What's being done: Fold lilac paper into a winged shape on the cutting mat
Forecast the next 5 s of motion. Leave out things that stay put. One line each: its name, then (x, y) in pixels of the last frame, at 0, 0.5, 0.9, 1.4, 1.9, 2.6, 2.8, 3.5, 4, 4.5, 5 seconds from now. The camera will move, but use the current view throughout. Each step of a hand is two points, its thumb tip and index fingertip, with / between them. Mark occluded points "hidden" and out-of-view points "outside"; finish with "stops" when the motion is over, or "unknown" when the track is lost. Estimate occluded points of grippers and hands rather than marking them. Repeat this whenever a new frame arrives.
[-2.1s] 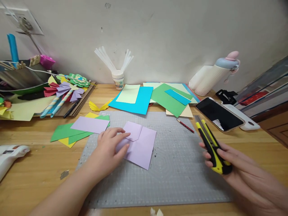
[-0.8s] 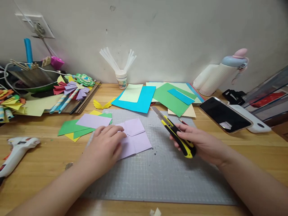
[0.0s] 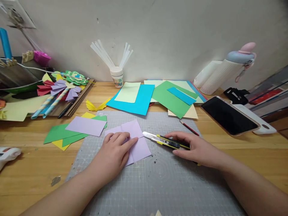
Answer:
yellow and black utility knife: (169, 143) (167, 135) (167, 136) (168, 138) (168, 140) (168, 143) (169, 142) (167, 140) (165, 142) (165, 143) (163, 144)
left hand: (127, 147)/(137, 140) (127, 148)/(139, 140) (127, 148)/(139, 140) (128, 148)/(141, 139) (127, 149)/(141, 139) (128, 147)/(137, 143) (128, 147)/(137, 142) (132, 151)/(136, 140) (125, 150)/(132, 146) stops
right hand: (173, 150)/(164, 139) (173, 142)/(160, 132) (173, 142)/(159, 132) (174, 143)/(160, 133) (174, 149)/(161, 138) (174, 153)/(163, 141) (174, 151)/(162, 140) (174, 148)/(161, 137) (172, 150)/(159, 139) (171, 151)/(158, 141) (171, 153)/(156, 142)

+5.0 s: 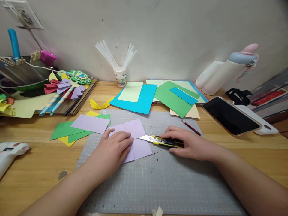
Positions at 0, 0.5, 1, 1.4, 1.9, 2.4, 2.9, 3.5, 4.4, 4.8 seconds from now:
yellow and black utility knife: (165, 142) (171, 133) (166, 141) (162, 145) (162, 148) (161, 148) (160, 147) (160, 148) (160, 148) (164, 147)
left hand: (129, 146)/(136, 143) (128, 146)/(133, 144) (128, 146)/(131, 144) (128, 146)/(132, 146) (129, 146)/(132, 146) (128, 146)/(131, 146) (126, 145)/(131, 146) (123, 144)/(131, 143) stops
right hand: (173, 150)/(159, 139) (177, 142)/(167, 131) (172, 148)/(160, 138) (169, 154)/(156, 142) (169, 156)/(156, 146) (169, 157)/(156, 148) (169, 157)/(155, 147) (169, 157)/(155, 148) (169, 157)/(155, 148) (174, 157)/(159, 145)

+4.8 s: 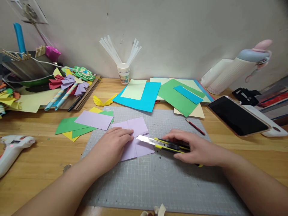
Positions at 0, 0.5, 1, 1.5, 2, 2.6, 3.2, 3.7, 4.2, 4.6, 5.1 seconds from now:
yellow and black utility knife: (167, 145) (180, 147) (166, 199) (159, 189) (159, 188) (156, 180) (159, 187) (159, 182) (167, 195) (193, 182) (190, 172)
left hand: (126, 140)/(134, 139) (131, 161)/(135, 147) (130, 155)/(132, 154) (131, 157)/(133, 154) (131, 146)/(137, 140) (129, 146)/(138, 140) (135, 141)/(136, 140) (134, 142)/(136, 140) (133, 145)/(137, 140) (122, 137)/(121, 125) (118, 150)/(113, 133)
right hand: (177, 155)/(162, 143) (186, 152)/(168, 140) outside/(157, 192) (173, 208)/(150, 178) (172, 204)/(153, 180) (168, 195)/(150, 173) (169, 201)/(151, 173) (168, 195)/(150, 173) (181, 212)/(163, 183) (195, 179)/(179, 164) (195, 173)/(179, 154)

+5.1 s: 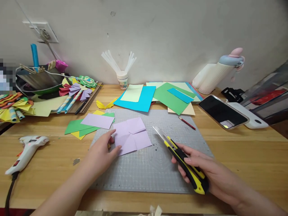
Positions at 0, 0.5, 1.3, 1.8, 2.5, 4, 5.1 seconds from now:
folded lilac paper square: (132, 135) (139, 137) (137, 136) (139, 142) (138, 139) (137, 145) (137, 145)
yellow and black utility knife: (180, 158) (184, 159) (182, 162) (187, 162) (186, 156) (168, 173) (167, 174)
left hand: (119, 144)/(115, 132) (131, 149)/(130, 148) (121, 140)/(124, 142) (131, 168)/(145, 150) (139, 150)/(145, 149) (127, 163)/(135, 162) (135, 171)/(140, 163)
right hand: (183, 158)/(172, 146) (186, 158)/(175, 146) (185, 161)/(173, 148) (186, 155)/(175, 148) (192, 162)/(181, 150) (180, 180)/(165, 173) (178, 184)/(165, 174)

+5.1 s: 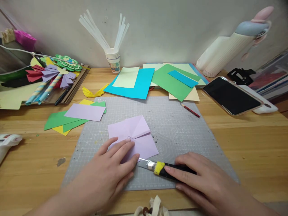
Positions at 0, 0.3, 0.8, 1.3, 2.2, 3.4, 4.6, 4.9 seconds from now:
yellow and black utility knife: (168, 170) (168, 170) (175, 176) (174, 177) (168, 172) (164, 165) (166, 161) (165, 158)
left hand: (132, 170)/(138, 159) (132, 170)/(137, 160) (134, 175)/(138, 162) (130, 163)/(136, 150) (134, 160)/(140, 155) (134, 162)/(140, 155) (124, 150)/(137, 145) (122, 153)/(136, 147)
right hand: (181, 180)/(166, 170) (181, 180)/(165, 171) (191, 185)/(174, 175) (187, 188)/(170, 176) (180, 182)/(164, 171) (175, 174)/(160, 164) (176, 168)/(160, 159) (174, 164)/(158, 156)

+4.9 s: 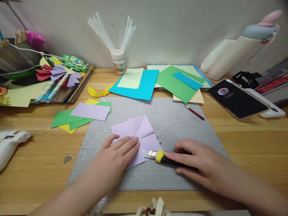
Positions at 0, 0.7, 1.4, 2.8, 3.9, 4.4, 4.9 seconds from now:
yellow and black utility knife: (169, 159) (166, 151) (163, 149) (161, 139) (166, 139) (166, 140) (187, 124)
left hand: (127, 152)/(141, 146) (130, 150)/(140, 143) (130, 149)/(139, 143) (126, 149)/(139, 143) (125, 149)/(138, 143) (125, 149)/(139, 142) (119, 161)/(131, 142)
right hand: (179, 165)/(163, 157) (176, 156)/(158, 147) (174, 154)/(158, 147) (171, 141)/(156, 137) (175, 142)/(160, 138) (176, 142)/(161, 139) (193, 132)/(180, 121)

